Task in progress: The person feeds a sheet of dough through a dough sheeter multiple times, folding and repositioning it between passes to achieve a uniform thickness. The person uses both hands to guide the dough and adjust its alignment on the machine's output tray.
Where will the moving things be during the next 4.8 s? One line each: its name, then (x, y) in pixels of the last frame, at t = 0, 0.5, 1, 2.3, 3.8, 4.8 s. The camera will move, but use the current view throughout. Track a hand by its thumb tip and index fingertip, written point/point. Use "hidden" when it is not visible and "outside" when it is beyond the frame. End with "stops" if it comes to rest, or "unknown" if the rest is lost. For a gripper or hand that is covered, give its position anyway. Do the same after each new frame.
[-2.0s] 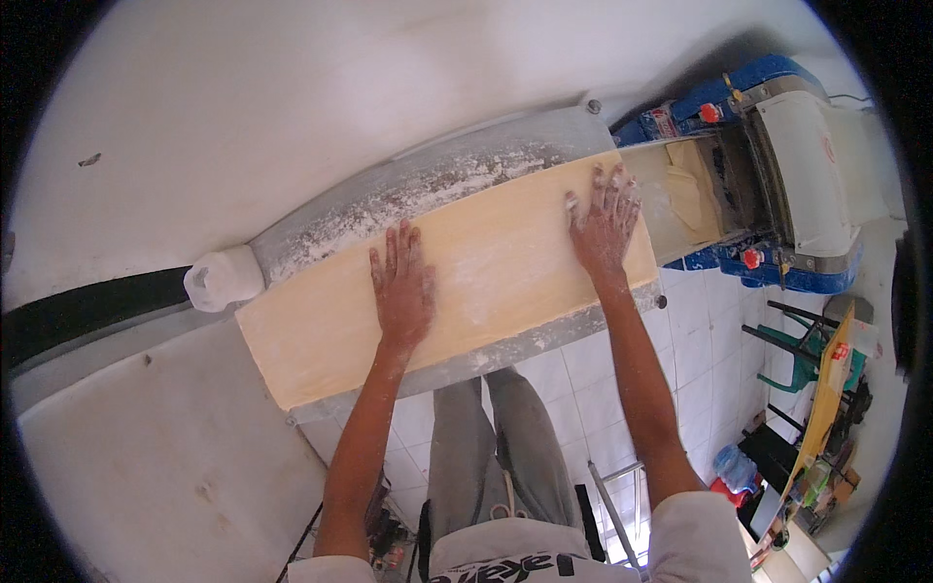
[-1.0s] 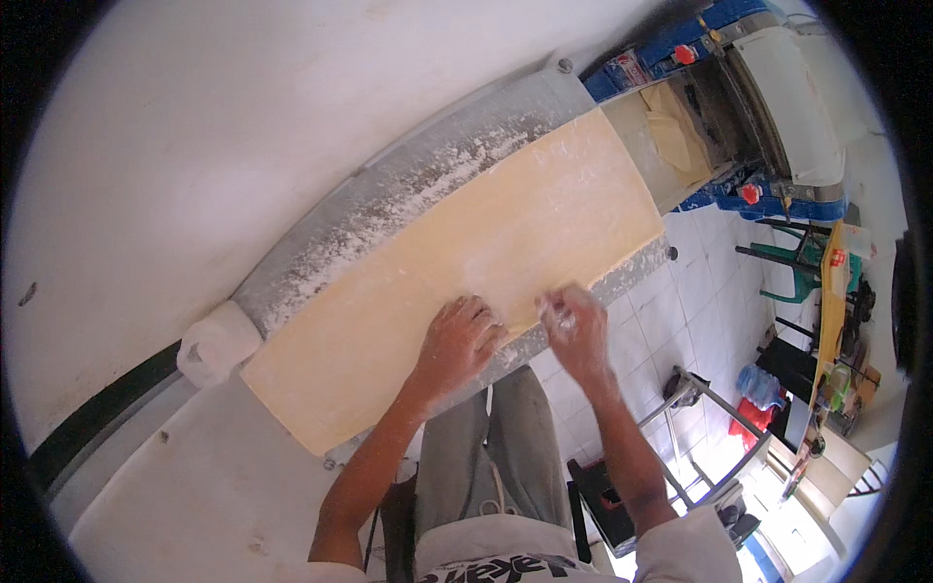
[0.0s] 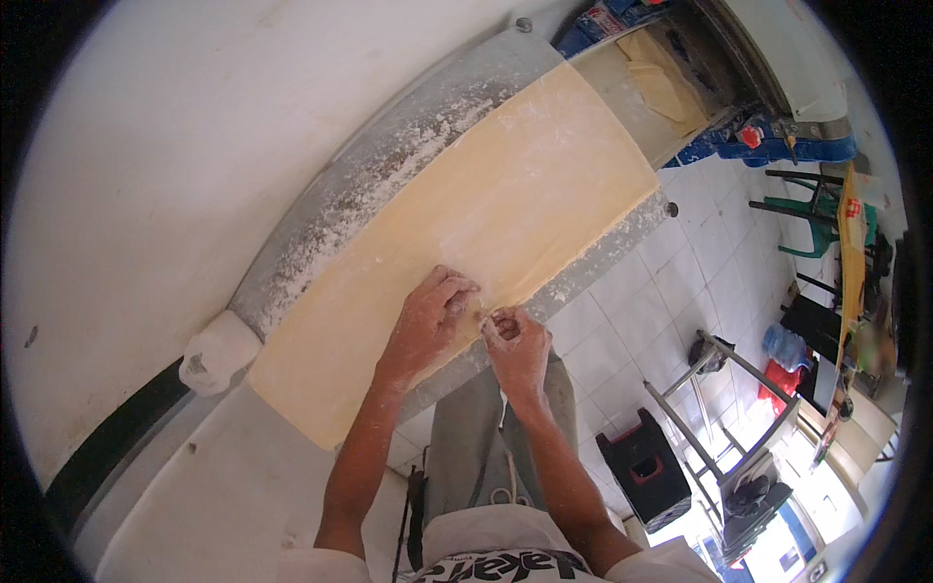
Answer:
long pale yellow dough sheet: (659, 79) (659, 79) (659, 79) (659, 79) (648, 157) (433, 267)
folded floured dough sheet: (459, 245) (457, 246) (457, 248) (519, 204) (519, 204) hidden
left hand: (463, 300)/(473, 290) (468, 300)/(475, 291) (476, 310)/(478, 298) (532, 213)/(512, 176) (618, 180)/(580, 137) (278, 370)/(275, 365)
right hand: (483, 318)/(494, 320) (486, 321)/(501, 314) (493, 322)/(498, 315) (651, 112)/(662, 100) (691, 229)/(673, 219) (353, 435)/(358, 431)

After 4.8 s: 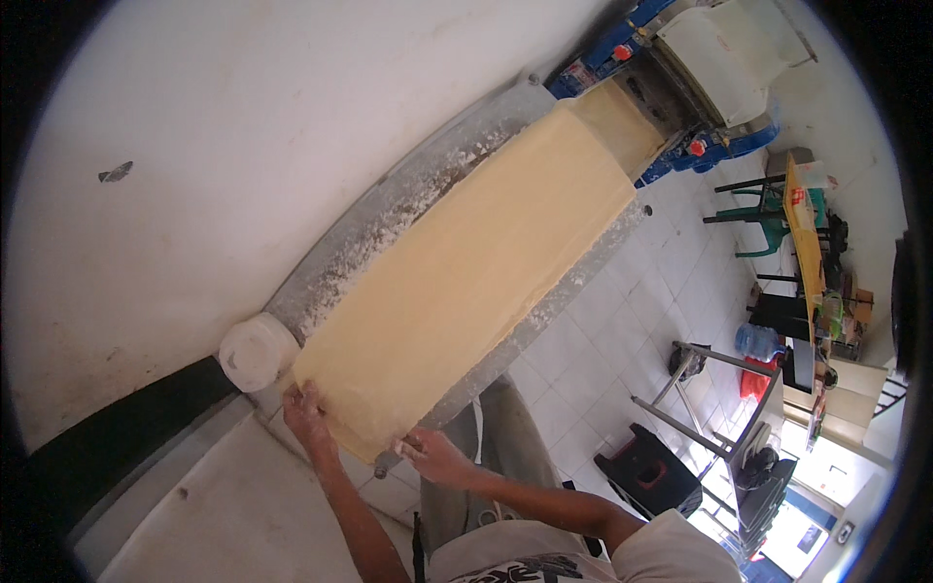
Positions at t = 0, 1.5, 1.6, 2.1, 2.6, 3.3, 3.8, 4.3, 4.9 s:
long pale yellow dough sheet: (466, 270) (486, 255) (483, 257) (458, 286) (455, 285) (471, 271) (470, 274) (460, 272) (455, 277)
left hand: (310, 381)/(304, 380) (304, 411)/(288, 412) (303, 413)/(287, 414) (306, 418)/(289, 416) (315, 426)/(300, 428) (349, 459)/(343, 457) (343, 464)/(338, 460) (352, 462)/(345, 459) (358, 459)/(350, 451)
right hand: (396, 441)/(397, 441) (634, 181)/(625, 170) (634, 182)/(625, 171) (637, 170)/(624, 156) (633, 171)/(626, 158) (630, 183)/(620, 168) (623, 177)/(615, 162) (627, 160)/(611, 152) (626, 155)/(614, 146)

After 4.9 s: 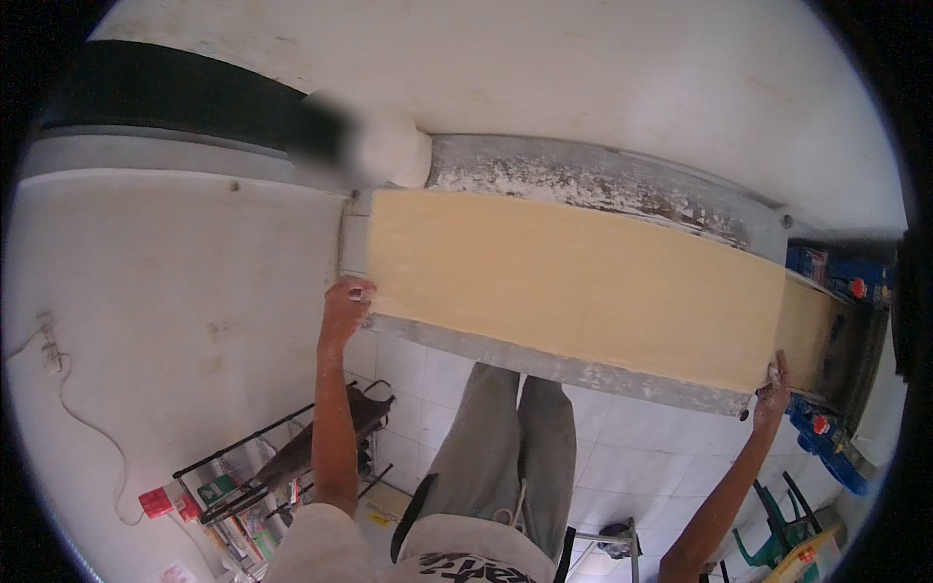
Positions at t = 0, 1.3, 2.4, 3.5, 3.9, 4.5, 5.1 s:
left hand: (368, 298)/(371, 287) (420, 264)/(395, 224) (429, 268)/(429, 224) (444, 247)/(426, 205) (440, 248)/(427, 205) (418, 251)/(412, 209) (346, 266)/(347, 233)
right hand: (778, 366)/(780, 350) (589, 304)/(608, 263) (554, 249)/(583, 237) (669, 308)/(717, 286) (730, 299)/(770, 296) (465, 248)/(502, 213) (370, 223)/(408, 193)

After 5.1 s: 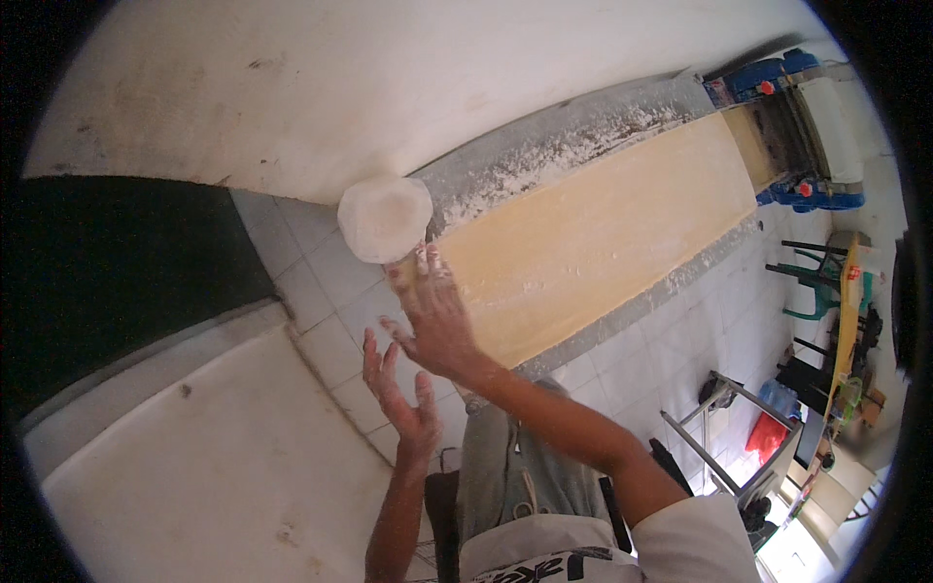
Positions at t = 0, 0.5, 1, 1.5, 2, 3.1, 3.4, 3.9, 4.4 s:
long pale yellow dough sheet: (598, 240) (598, 240) (598, 240) (613, 195) (630, 189) (653, 188) (664, 187) (634, 181) (565, 160)
left hand: (427, 374)/(393, 343) (493, 322)/(472, 287) (624, 281)/(616, 250) (761, 169)/(759, 151) (729, 146)/(729, 125) (743, 128)/(737, 122) (756, 121)/(754, 115) (639, 159)/(641, 147) (505, 168)/(503, 142)
right hand: (393, 317)/(413, 259) (439, 347)/(442, 300) (741, 199)/(752, 191) (735, 158)/(736, 158) (741, 176)/(748, 168) (748, 160)/(749, 160) (772, 172)/(773, 168) (692, 236)/(689, 225) (662, 295)/(663, 284)

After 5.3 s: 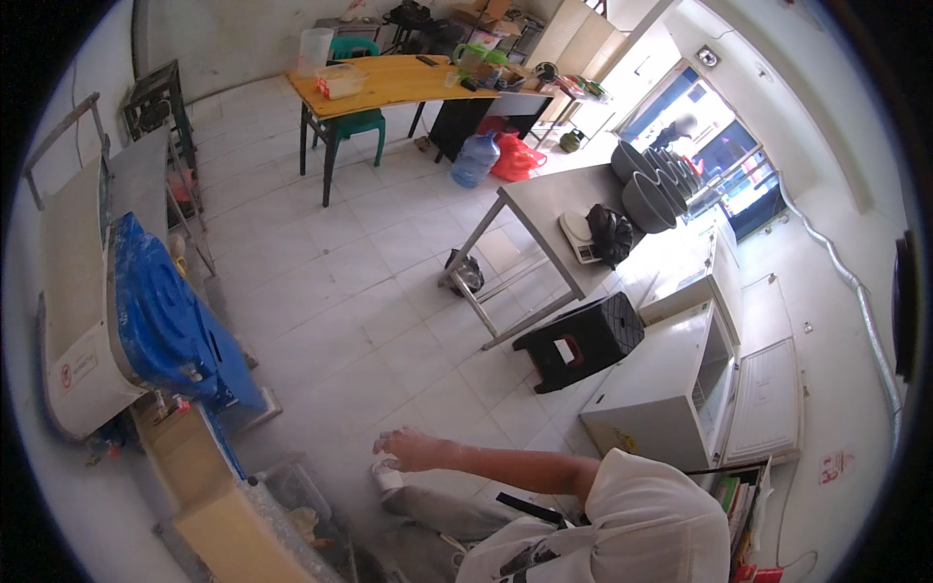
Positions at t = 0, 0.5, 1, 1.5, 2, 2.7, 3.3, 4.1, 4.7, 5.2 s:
long pale yellow dough sheet: (233, 532) (235, 528) (282, 552) (264, 563) (271, 568) (269, 569) (266, 563) (272, 560) (283, 577) (301, 560)
right hand: (385, 466)/(378, 452) (392, 501)/(383, 487) (367, 532)/(363, 526) (225, 460)/(226, 452) (228, 455)/(224, 450) (203, 455)/(187, 444) (204, 448)/(193, 439) (230, 476)/(220, 466) (237, 461)/(227, 455) (229, 494)/(210, 487)

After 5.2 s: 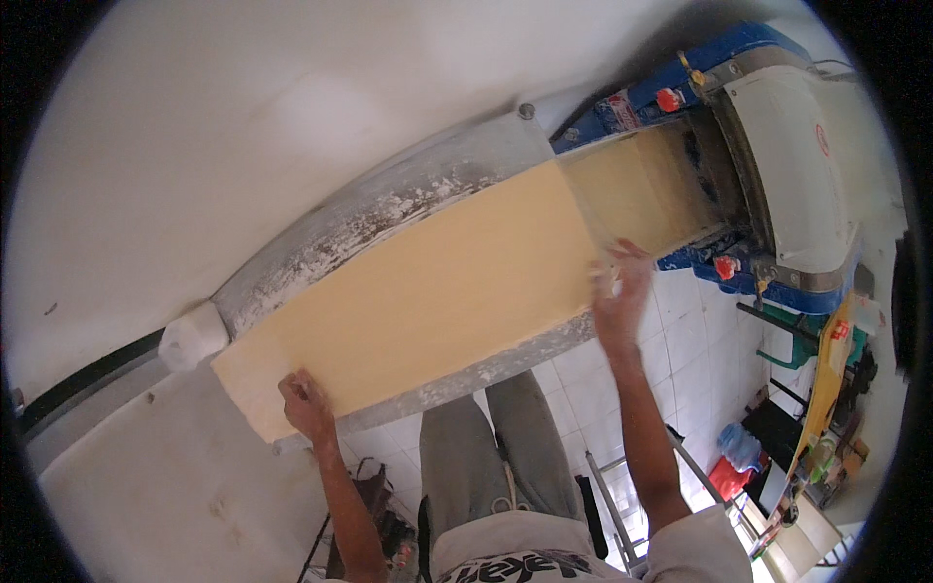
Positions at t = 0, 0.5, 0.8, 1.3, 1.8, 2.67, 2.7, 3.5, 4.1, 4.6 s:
long pale yellow dough sheet: (445, 291) (440, 287) (420, 300) (417, 308) (401, 315) (409, 314) (410, 316) (412, 310) stops
left hand: (301, 372)/(299, 378) (305, 370)/(301, 374) (304, 370)/(299, 374) (322, 390)/(317, 389) (328, 400)/(325, 396) (307, 293)/(305, 287) (307, 294)/(305, 289) (317, 290)/(314, 283) (322, 289)/(322, 278) (335, 288)/(331, 278)
right hand: (595, 267)/(608, 243) (580, 243)/(603, 196) (496, 246)/(516, 194) (515, 246)/(525, 199) (436, 348)/(450, 339) (397, 383)/(404, 388) (397, 383)/(403, 388) (404, 381)/(412, 386) (413, 379)/(416, 388) (396, 383)/(405, 379)

